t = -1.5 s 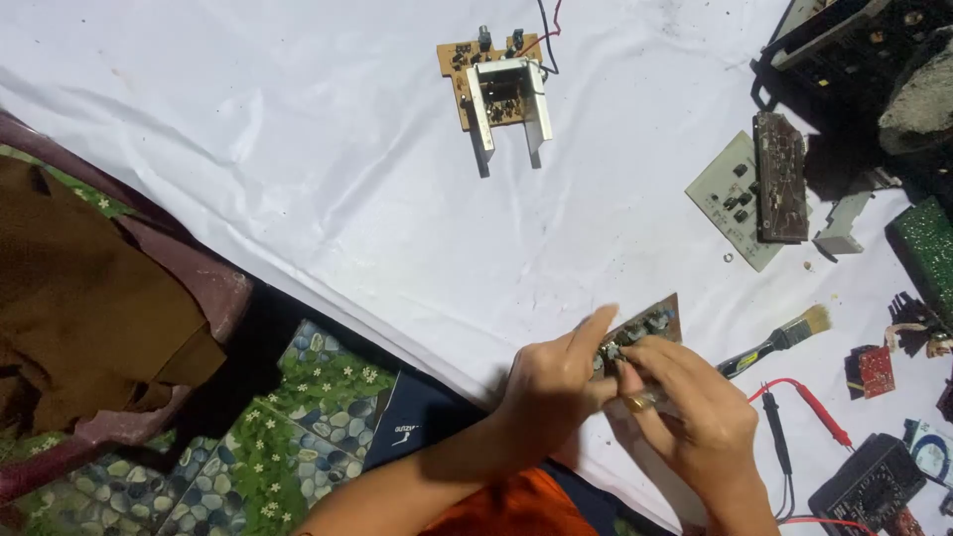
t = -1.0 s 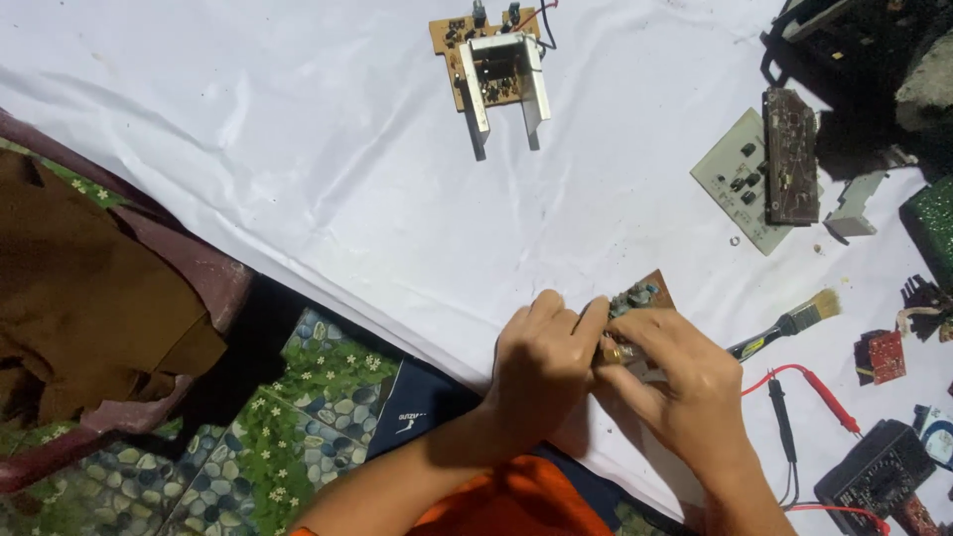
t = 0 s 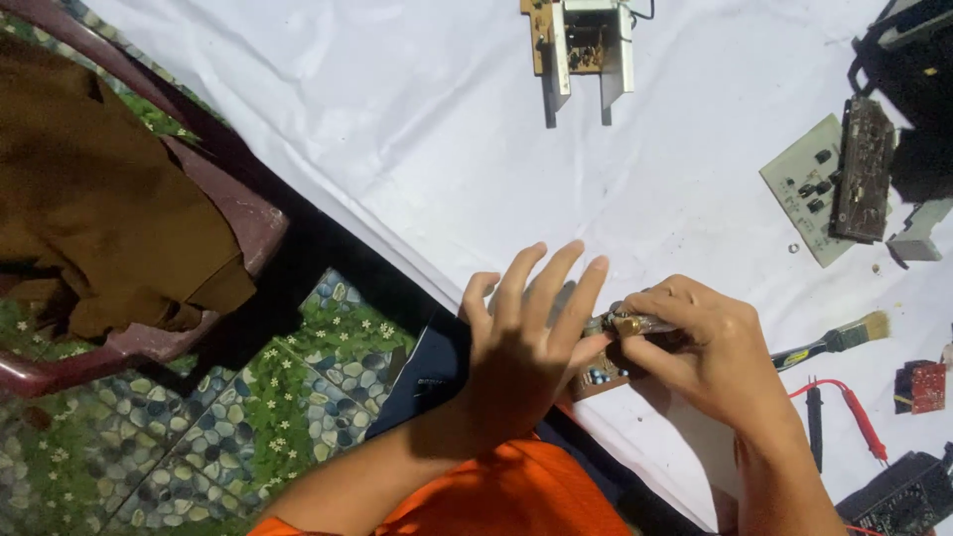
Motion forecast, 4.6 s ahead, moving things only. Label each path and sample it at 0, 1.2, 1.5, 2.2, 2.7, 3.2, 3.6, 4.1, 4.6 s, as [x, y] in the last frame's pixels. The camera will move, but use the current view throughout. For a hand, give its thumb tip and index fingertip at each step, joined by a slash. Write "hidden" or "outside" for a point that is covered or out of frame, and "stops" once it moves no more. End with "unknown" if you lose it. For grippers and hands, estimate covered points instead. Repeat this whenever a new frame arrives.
clear-handled tester screwdriver with brass cap: [636, 323] [646, 315] [648, 319] [652, 318] [653, 315] [653, 314] [651, 314] [651, 313] [667, 310]
left hand: [601, 331]/[599, 263] [638, 371]/[609, 315] [636, 374]/[609, 324] [635, 369]/[611, 328] [638, 371]/[615, 331] [638, 372]/[619, 328] stops
right hand: [628, 332]/[621, 311] [641, 326]/[623, 321] [644, 330]/[627, 324] [643, 325]/[629, 333] [638, 325]/[635, 332] [639, 325]/[630, 328] [638, 323]/[626, 325] [641, 323]/[634, 330] [659, 320]/[642, 318]

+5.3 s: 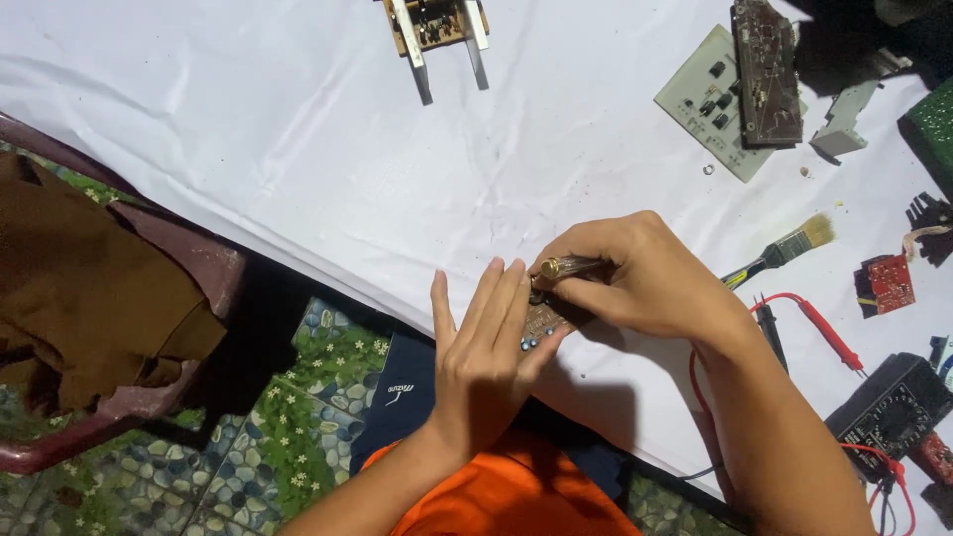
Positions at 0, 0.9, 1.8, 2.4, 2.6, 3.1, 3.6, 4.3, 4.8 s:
brown circuit board with potentiometers and blue capacitors: [535, 314] [530, 314] [534, 312] [533, 311] [533, 315] [533, 313] [535, 312] [550, 298] [549, 301]
clear-handled tester screwdriver with brass cap: [557, 271] [556, 272] [543, 270] [541, 271] [540, 272] [542, 269] [543, 267] [612, 215] [618, 265]
right hand: [557, 280]/[535, 278] [554, 279]/[525, 273] [547, 270]/[532, 270] [546, 268]/[527, 271] [542, 273]/[525, 274] [544, 272]/[527, 272] [544, 270]/[529, 276] [609, 218]/[588, 224] [608, 257]/[597, 265]

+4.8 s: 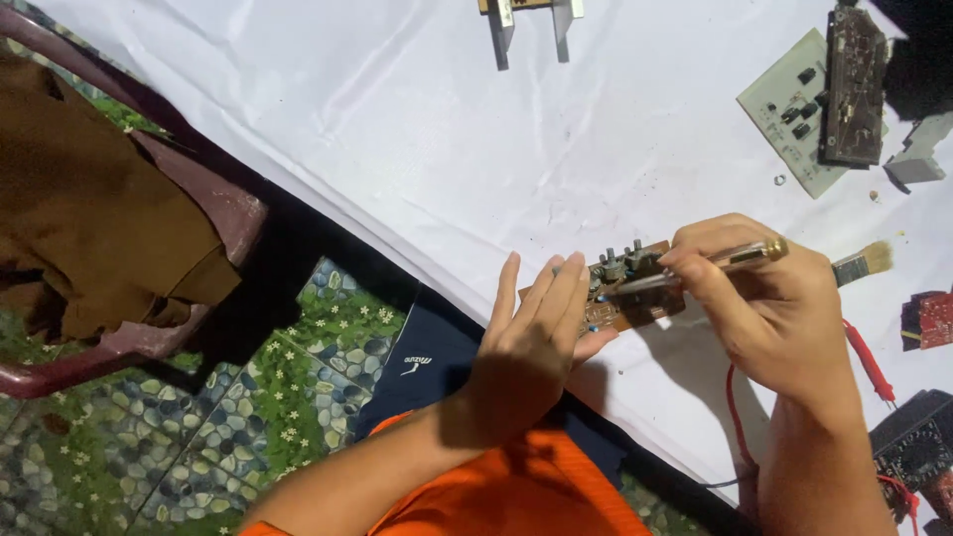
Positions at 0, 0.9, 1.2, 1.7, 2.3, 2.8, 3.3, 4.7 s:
brown circuit board with potentiometers and blue capacitors: [606, 293] [604, 295] [601, 298] [587, 301] [574, 308] [566, 310] [566, 313] [575, 300]
clear-handled tester screwdriver with brass cap: [695, 266] [743, 251] [618, 287] [611, 285] [615, 290] [619, 293] [620, 292] [641, 289]
left hand: [622, 324]/[585, 269] [617, 326]/[586, 272] [610, 327]/[588, 277] [580, 346]/[514, 251] [578, 355]/[538, 267] [575, 354]/[532, 272] [572, 359]/[528, 273] [571, 325]/[563, 331]
right hand: [687, 257]/[671, 264] [715, 243]/[695, 247] [608, 279]/[592, 268] [603, 278]/[591, 271] [616, 286]/[597, 279] [621, 293]/[606, 286] [618, 294]/[601, 286] [646, 288]/[630, 268]

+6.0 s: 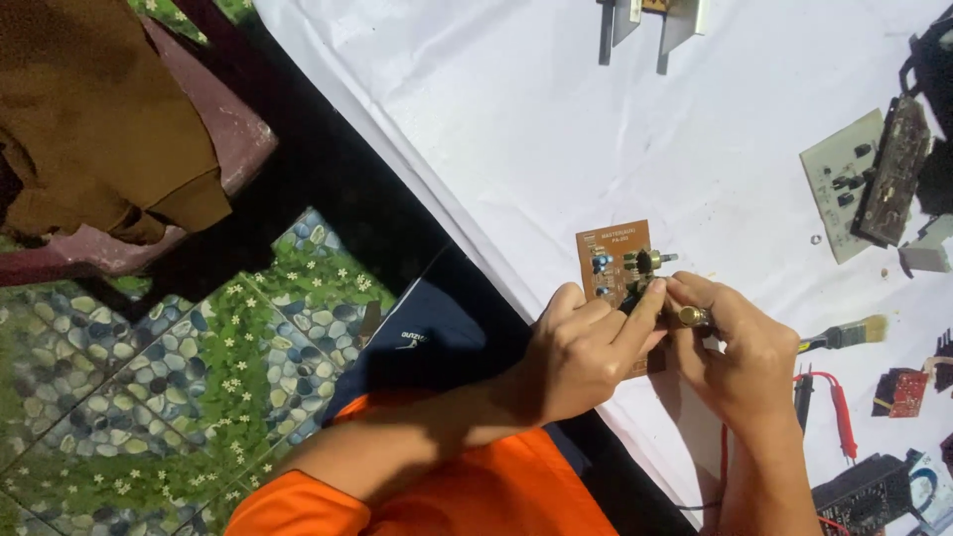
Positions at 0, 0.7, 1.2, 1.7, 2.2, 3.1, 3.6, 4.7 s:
clear-handled tester screwdriver with brass cap: [682, 313] [695, 299] [778, 264] [778, 262] [750, 270] [762, 268] [766, 270] [756, 264]
left hand: [662, 321]/[660, 281] [668, 317]/[652, 281] [667, 316]/[653, 284] [663, 310]/[646, 279] [658, 305]/[643, 278] stops
right hand: [685, 306]/[678, 286] [705, 303]/[676, 286] [779, 233]/[745, 254] [813, 247]/[766, 254] [751, 258]/[732, 263] [714, 264]/[715, 278] [719, 255]/[730, 278] [715, 240]/[727, 278]

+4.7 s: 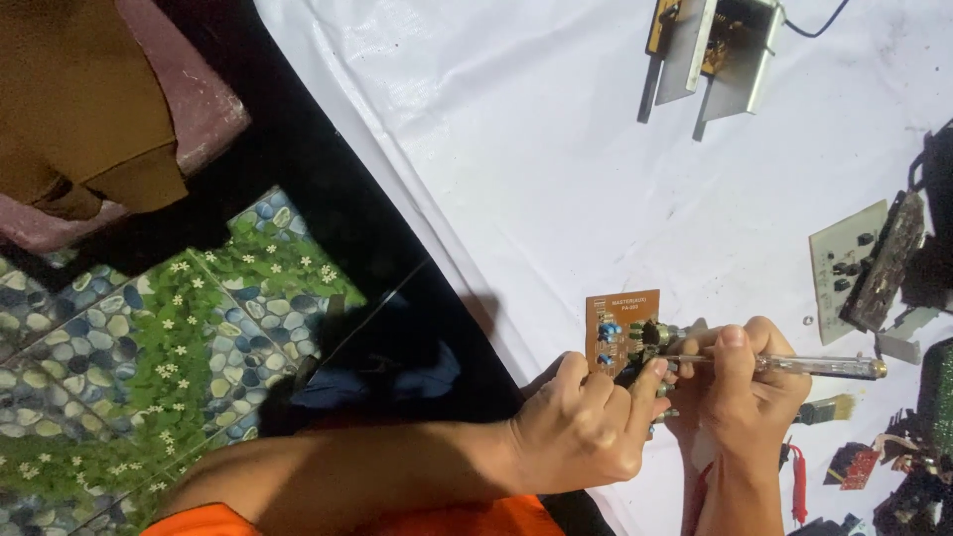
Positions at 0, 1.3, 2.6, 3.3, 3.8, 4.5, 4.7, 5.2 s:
left hand: [669, 394]/[659, 359] [664, 388]/[660, 361] [659, 387]/[655, 361] [650, 386]/[653, 369] [653, 390]/[655, 366] [662, 394]/[657, 365] stops

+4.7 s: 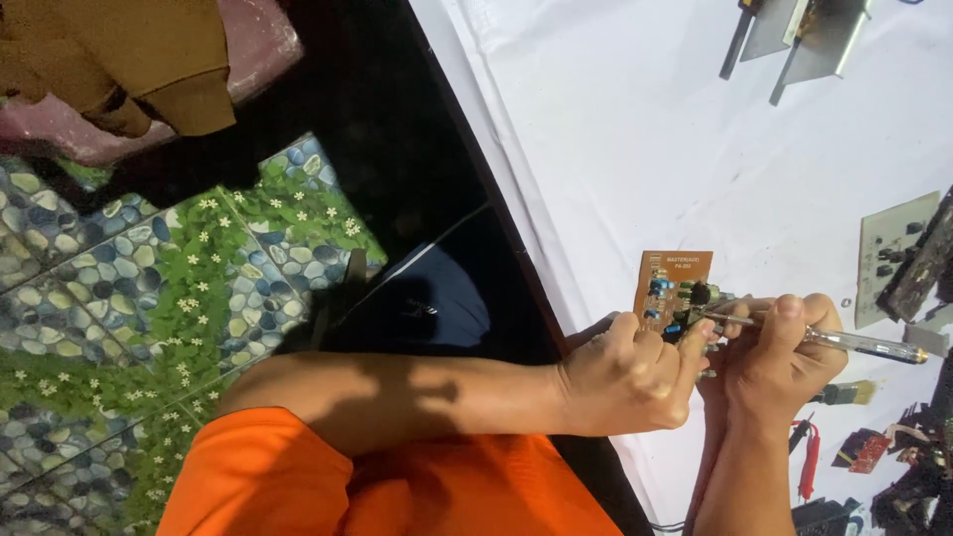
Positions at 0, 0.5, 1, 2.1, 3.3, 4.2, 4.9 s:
brown circuit board with potentiometers and blue capacitors: [667, 322] [668, 321] [668, 319] [668, 317] [679, 316] [702, 318] [704, 318]
left hand: [702, 346]/[708, 320] [706, 348]/[706, 323] [703, 344]/[705, 321] [703, 343]/[707, 321] [712, 356]/[720, 316] [739, 358]/[734, 320] [742, 374]/[731, 322]

